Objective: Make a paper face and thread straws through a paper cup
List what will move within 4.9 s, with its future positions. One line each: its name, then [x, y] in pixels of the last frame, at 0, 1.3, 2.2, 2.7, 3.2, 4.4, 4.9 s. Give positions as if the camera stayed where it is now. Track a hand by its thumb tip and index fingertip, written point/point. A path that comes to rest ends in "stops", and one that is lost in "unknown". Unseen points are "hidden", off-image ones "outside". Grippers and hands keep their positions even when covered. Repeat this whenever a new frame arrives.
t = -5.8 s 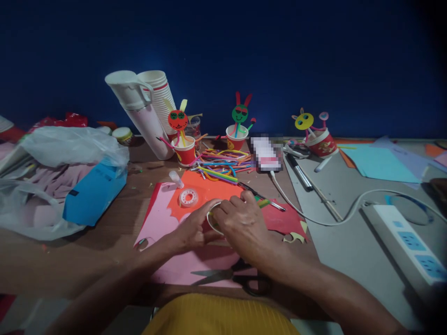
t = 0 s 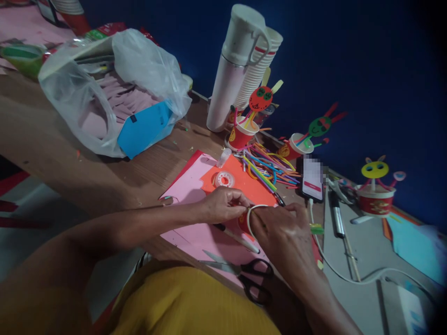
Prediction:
green and yellow straws: [316, 229] [317, 235] [318, 234] [318, 236] [321, 241] [320, 241] [317, 247]

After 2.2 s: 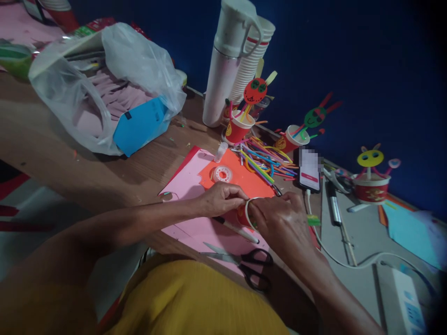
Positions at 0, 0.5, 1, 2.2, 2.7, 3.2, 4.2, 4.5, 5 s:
red paper cup: [248, 213] [248, 215] [248, 217] [246, 216] [246, 214] [248, 214] [253, 210] [258, 214] [261, 218]
green and yellow straws: [313, 221] [313, 222] [316, 226] [315, 227] [312, 233] [315, 225] [310, 224] [323, 223] [261, 222]
left hand: [244, 203]/[249, 205] [246, 202]/[248, 205] [240, 203]/[246, 206] [241, 201]/[244, 203] [240, 204]/[245, 205] [241, 205]/[243, 205] [252, 207]/[248, 203] [249, 201]/[248, 197] [261, 203]/[260, 205]
right hand: [258, 203]/[258, 215] [259, 204]/[259, 218] [255, 204]/[258, 217] [255, 204]/[257, 215] [257, 206]/[257, 217] [259, 209]/[258, 219] [261, 209]/[257, 216] [272, 212]/[265, 216] [275, 214]/[265, 216]

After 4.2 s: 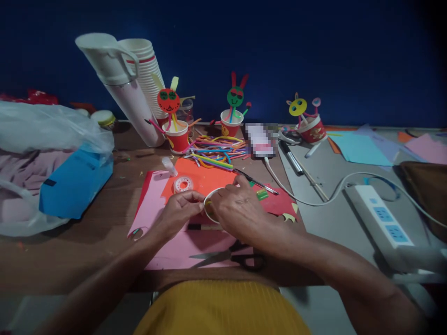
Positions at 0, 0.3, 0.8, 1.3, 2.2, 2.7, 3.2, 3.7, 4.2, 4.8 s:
green and yellow straws: [261, 194] [267, 188] [217, 216] [218, 216] [223, 219] [220, 224] [243, 208] [265, 193] stops
right hand: [218, 203]/[219, 210] [225, 201]/[223, 207] [228, 201]/[222, 207] [222, 201]/[220, 204] [232, 203]/[227, 207] [225, 203]/[225, 211] unknown

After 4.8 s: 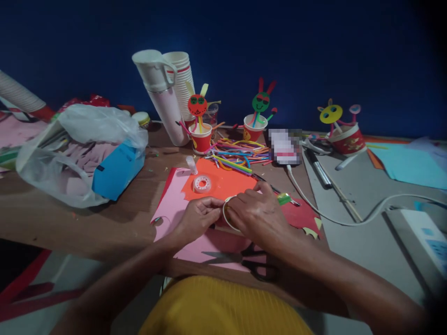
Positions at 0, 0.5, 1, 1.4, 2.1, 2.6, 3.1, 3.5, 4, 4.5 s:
green and yellow straws: [282, 198] [277, 198] [272, 199] [268, 198] [270, 195] [270, 195] [271, 197] [235, 213] [239, 189] [233, 186]
left hand: [225, 211]/[228, 208] [223, 213]/[226, 208] [221, 214]/[224, 211] [218, 217]/[222, 214] [221, 217]/[225, 213] [220, 217]/[222, 215] stops
right hand: [234, 205]/[238, 214] [230, 207]/[234, 217] [228, 207]/[231, 218] [228, 209]/[231, 219] [234, 209]/[237, 220] [229, 209]/[235, 218] [231, 209]/[236, 220] [227, 218]/[224, 212] [235, 219]/[233, 222] [232, 213]/[229, 218]

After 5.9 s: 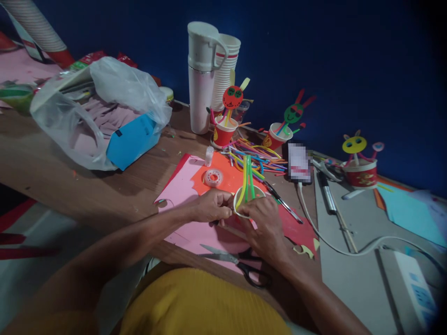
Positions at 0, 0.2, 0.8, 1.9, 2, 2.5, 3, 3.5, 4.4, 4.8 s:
red paper cup: [246, 207] [246, 207] [250, 204] [248, 203] [249, 203] [250, 202] [248, 199] [254, 203] [253, 200] [254, 205]
green and yellow straws: [247, 183] [247, 184] [253, 180] [255, 184] [257, 185] [252, 185] [251, 186] [253, 184] [254, 184] [256, 188]
left hand: [229, 215]/[232, 212] [229, 215]/[232, 213] [236, 211]/[234, 207] [231, 212]/[231, 210] [230, 212]/[231, 211] [228, 214]/[230, 214] [236, 205]/[236, 186] [252, 191]/[254, 187] [261, 189]/[261, 186] [255, 192]/[263, 184]
right hand: [243, 215]/[238, 216] [244, 215]/[237, 215] [246, 209]/[242, 211] [243, 212]/[237, 210] [242, 212]/[238, 210] [244, 209]/[242, 212] [243, 209]/[240, 209] [241, 215]/[241, 212] [265, 198]/[264, 186] [258, 194]/[255, 180]

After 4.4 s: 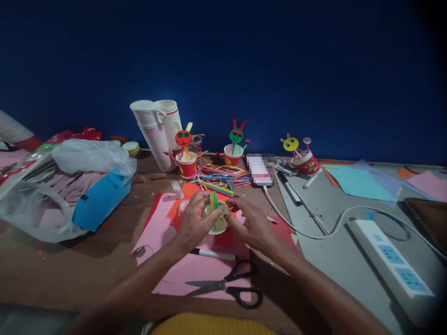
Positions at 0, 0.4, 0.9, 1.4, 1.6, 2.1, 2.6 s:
red paper cup: [217, 220] [221, 224] [216, 222] [215, 223] [217, 224] [219, 230] [215, 230]
green and yellow straws: [214, 206] [219, 208] [215, 215] [223, 221] [226, 224] [229, 236] [233, 241]
left hand: [220, 208]/[220, 205] [215, 213]/[222, 203] [214, 226]/[216, 200] [221, 241]/[221, 211] [224, 241]/[219, 212] [228, 244]/[223, 217] [228, 244]/[218, 216]
right hand: [227, 215]/[225, 204] [224, 212]/[219, 201] [220, 212]/[212, 206] [225, 216]/[219, 217] [229, 221]/[218, 221] [222, 223]/[228, 229] [223, 231]/[216, 222]

